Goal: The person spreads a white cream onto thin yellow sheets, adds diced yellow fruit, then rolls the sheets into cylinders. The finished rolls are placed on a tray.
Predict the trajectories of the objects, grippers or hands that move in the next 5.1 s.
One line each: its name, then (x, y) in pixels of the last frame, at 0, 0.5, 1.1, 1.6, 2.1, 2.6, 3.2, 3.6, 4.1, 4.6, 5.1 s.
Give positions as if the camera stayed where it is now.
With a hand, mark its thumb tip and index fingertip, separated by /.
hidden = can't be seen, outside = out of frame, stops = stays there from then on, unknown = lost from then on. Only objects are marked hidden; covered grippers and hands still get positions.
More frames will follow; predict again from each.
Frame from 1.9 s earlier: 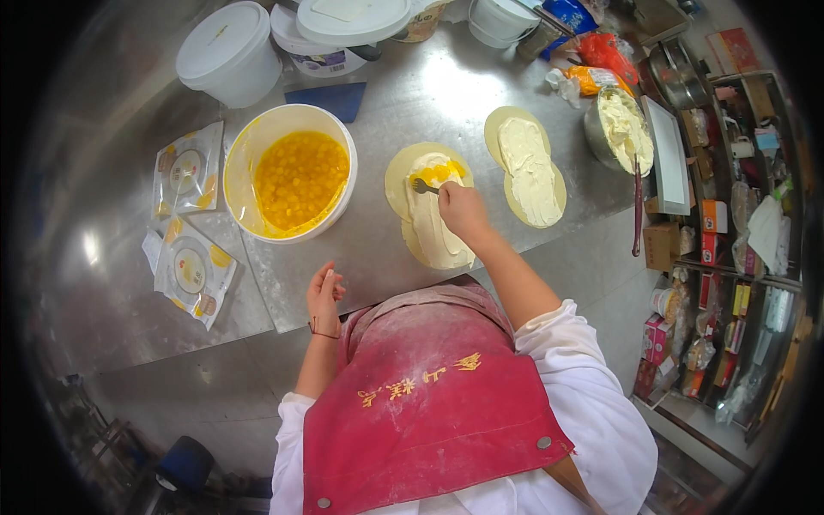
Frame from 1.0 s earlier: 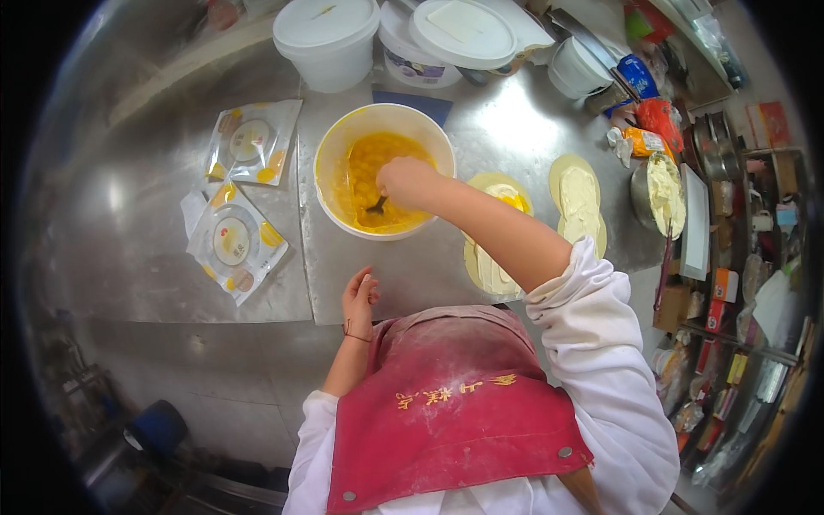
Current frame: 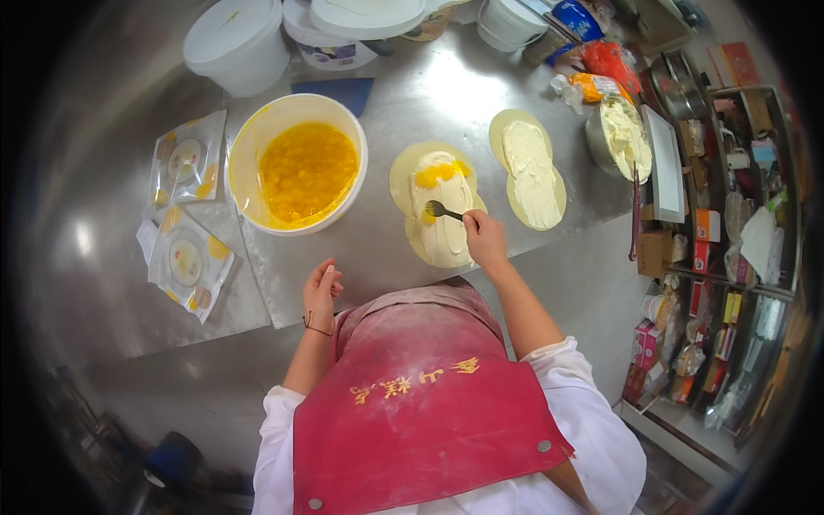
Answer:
black plastic spork: (449, 214) (486, 227) (442, 174) (321, 157) (312, 176) (481, 193) (468, 226) (478, 220) (478, 211) (336, 163) (321, 175)
left hand: (330, 266)/(332, 258) (341, 266)/(344, 258) (344, 269)/(346, 262) (316, 288)/(319, 280) (307, 280)/(310, 272) (324, 270)/(327, 263) (338, 270)/(341, 263) (338, 269)/(341, 261) (337, 273)/(339, 266) (335, 273)/(338, 266) (318, 290)/(321, 282)
right hand: (467, 215)/(468, 215) (499, 235)/(499, 233) (464, 186)/(462, 183) (330, 150)/(334, 153) (320, 160)/(326, 163) (497, 201)/(498, 200) (488, 229)/(487, 227) (493, 230)/(492, 228) (492, 227)/(491, 225) (371, 162)/(373, 159) (328, 164)/(335, 167)

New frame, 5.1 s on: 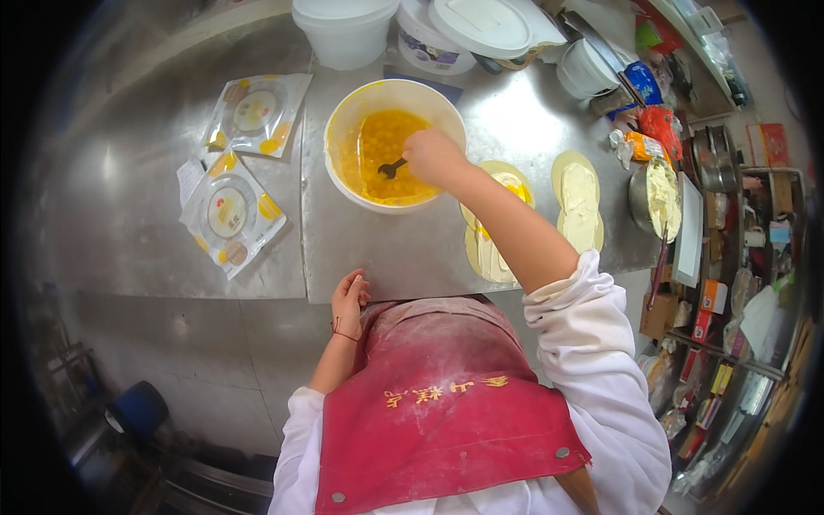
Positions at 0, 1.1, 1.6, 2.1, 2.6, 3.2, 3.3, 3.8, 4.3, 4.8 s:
black plastic spork: (398, 165) (525, 242) (397, 158) (384, 174) (414, 144) (592, 176) (603, 190) (576, 186) (592, 190) (591, 189)
left hand: (360, 275)/(362, 269) (381, 254)/(383, 248) (351, 241)/(356, 232) (342, 254)/(346, 247) (344, 252)/(348, 245) (351, 250)/(354, 244) (359, 254)/(362, 247) (409, 286)/(408, 278) (439, 284)/(437, 278) (442, 285)/(440, 277)
right hand: (409, 156)/(413, 161) (539, 246)/(536, 246) (412, 156)/(408, 154) (394, 165)/(390, 168) (435, 134)/(429, 137) (600, 186)/(591, 182) (611, 201)/(603, 197) (586, 189)/(581, 190) (602, 192)/(597, 193) (600, 194)/(595, 196)

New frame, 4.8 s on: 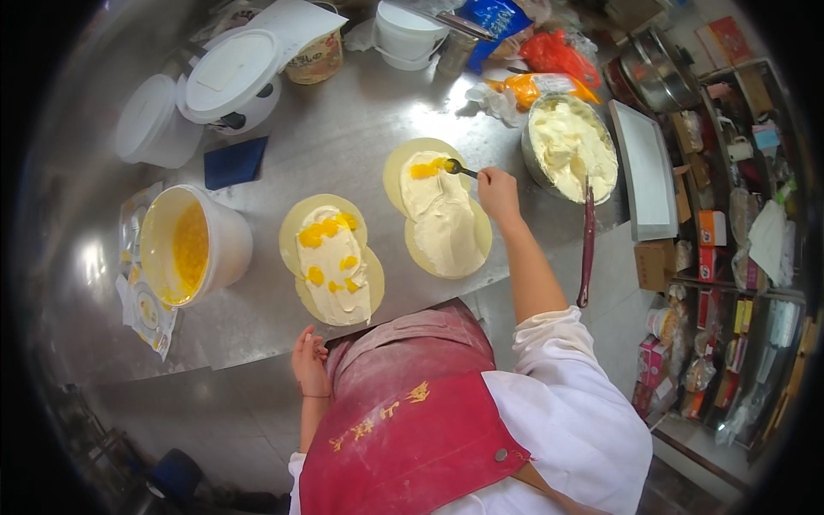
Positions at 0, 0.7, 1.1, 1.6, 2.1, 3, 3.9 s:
black plastic spork: (466, 171) (471, 163) (472, 170) (269, 190) (204, 240) (213, 208) (477, 217)
left hand: (308, 334)/(310, 325) (308, 333)/(310, 324) (311, 330)/(313, 322) (301, 334)/(304, 326) (256, 347)/(261, 339) (254, 334)/(258, 326) (305, 331)/(309, 324)
right hand: (479, 173)/(476, 177) (482, 169)/(481, 174) (487, 175)/(484, 177) (297, 177)/(297, 177) (210, 232)/(208, 233) (225, 196)/(226, 201) (488, 225)/(483, 225)

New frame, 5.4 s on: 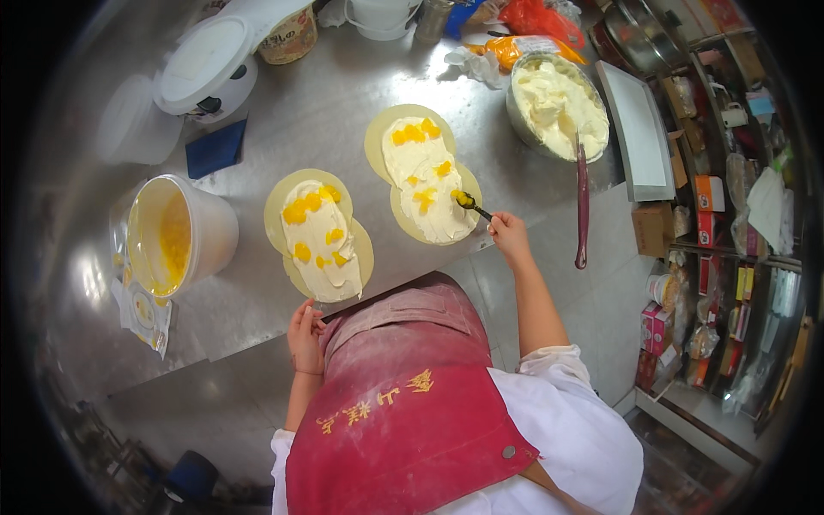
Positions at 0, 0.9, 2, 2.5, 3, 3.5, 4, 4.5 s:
black plastic spork: (478, 209) (433, 168) (469, 215) (447, 188) (449, 164) (273, 162) (222, 200) (189, 231)
left hand: (306, 307)/(310, 299) (304, 310)/(308, 301) (300, 301)/(305, 292) (296, 301)/(301, 293) (295, 304)/(299, 296) (284, 311)/(289, 303) (256, 324)/(261, 316) (283, 254)/(280, 245)
right hand: (490, 217)/(486, 216) (450, 178)/(445, 180) (482, 224)/(476, 226) (463, 199)/(457, 200) (462, 177)/(456, 177) (306, 159)/(307, 162) (191, 223)/(194, 223) (386, 198)/(396, 187)

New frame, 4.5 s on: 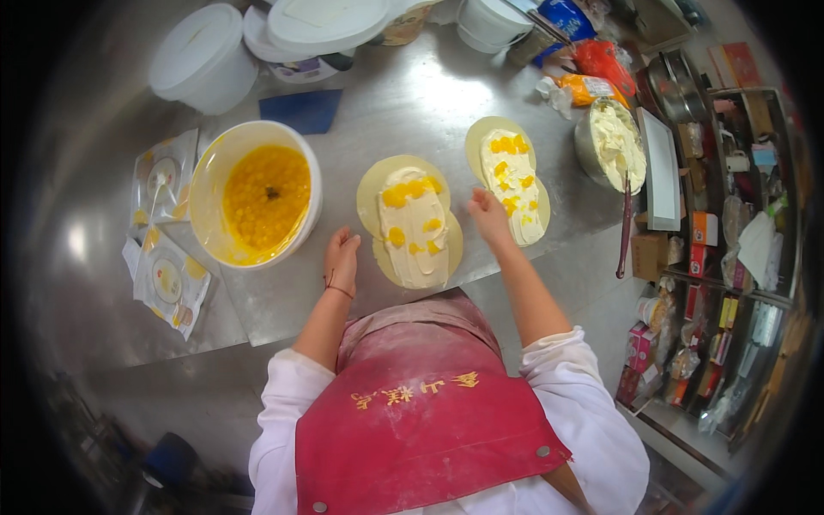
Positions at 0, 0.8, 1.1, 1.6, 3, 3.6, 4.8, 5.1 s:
left hand: (353, 236)/(344, 227) (382, 211)/(376, 211) (379, 220)/(376, 201) (374, 227)/(371, 197) (375, 261)/(367, 252) (396, 256)/(390, 245) (394, 267)/(388, 249) (395, 261)/(387, 232)
right hand: (468, 197)/(473, 188) (426, 203)/(427, 199) (422, 206)/(419, 197) (440, 225)/(440, 199) (460, 246)/(462, 224) (434, 248)/(438, 224) (453, 256)/(446, 244) (448, 254)/(433, 223)

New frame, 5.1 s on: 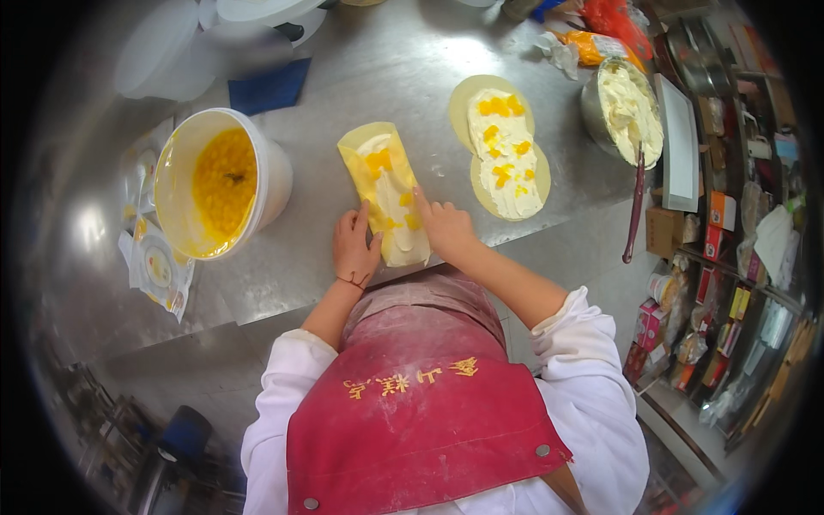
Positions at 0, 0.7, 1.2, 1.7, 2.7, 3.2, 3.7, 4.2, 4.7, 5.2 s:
left hand: (377, 235)/(367, 204) (384, 242)/(366, 208) (344, 169)/(333, 154) (344, 168)/(346, 162) (378, 159)/(371, 152) (347, 168)/(348, 164) (353, 176)/(354, 162) (352, 179)/(354, 166) (366, 177)/(356, 169) (367, 183)/(357, 168)
right hand: (436, 226)/(418, 193) (435, 218)/(424, 189) (408, 143)/(408, 126) (400, 152)/(394, 141) (401, 154)/(395, 149) (402, 160)/(403, 150) (407, 169)/(400, 153) (403, 171)/(404, 161) (398, 168)/(396, 154) (405, 176)/(398, 162)

